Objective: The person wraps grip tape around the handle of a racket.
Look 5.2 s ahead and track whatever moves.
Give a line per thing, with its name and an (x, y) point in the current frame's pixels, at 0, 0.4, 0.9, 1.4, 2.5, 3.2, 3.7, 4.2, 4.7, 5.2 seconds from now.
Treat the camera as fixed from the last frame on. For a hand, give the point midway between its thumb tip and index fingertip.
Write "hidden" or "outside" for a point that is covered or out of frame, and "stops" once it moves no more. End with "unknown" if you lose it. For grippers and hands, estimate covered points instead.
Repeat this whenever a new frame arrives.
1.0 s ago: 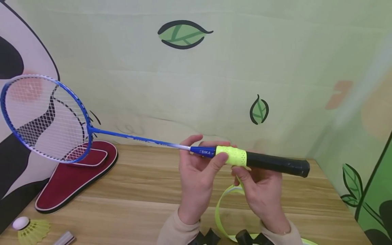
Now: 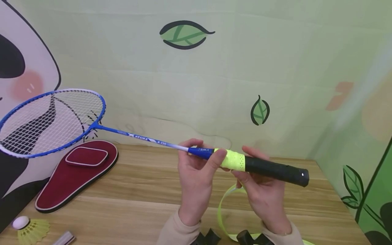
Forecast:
blue and white badminton racket: (149, 140) (150, 137) (148, 141) (147, 142) (144, 142) (149, 148) (147, 149) (146, 149) (144, 149) (142, 148)
neon yellow grip tape: (236, 163) (236, 164) (240, 160) (239, 160) (239, 161) (247, 157) (247, 154) (245, 154) stops
left hand: (210, 144) (209, 142) (213, 144) (212, 144) (213, 148) (219, 149) (218, 149) (216, 147) (215, 147) (212, 146)
right hand: (233, 156) (230, 160) (234, 157) (232, 159) (234, 156) (242, 153) (241, 154) (241, 155) (240, 156) (238, 156)

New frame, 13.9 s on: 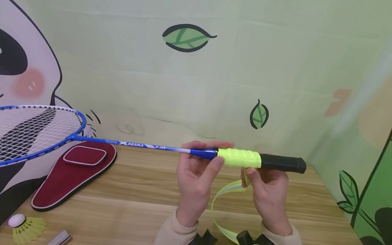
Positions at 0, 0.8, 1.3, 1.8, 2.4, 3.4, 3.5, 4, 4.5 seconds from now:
left hand: (212, 148) (210, 147) (207, 148) (205, 148) (205, 147) (207, 146) (206, 146) (203, 146) (201, 145)

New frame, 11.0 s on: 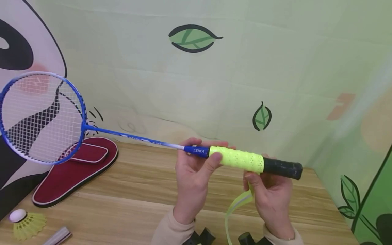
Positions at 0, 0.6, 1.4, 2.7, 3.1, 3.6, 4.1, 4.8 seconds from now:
blue and white badminton racket: (140, 137) (138, 136) (140, 137) (135, 138) stops

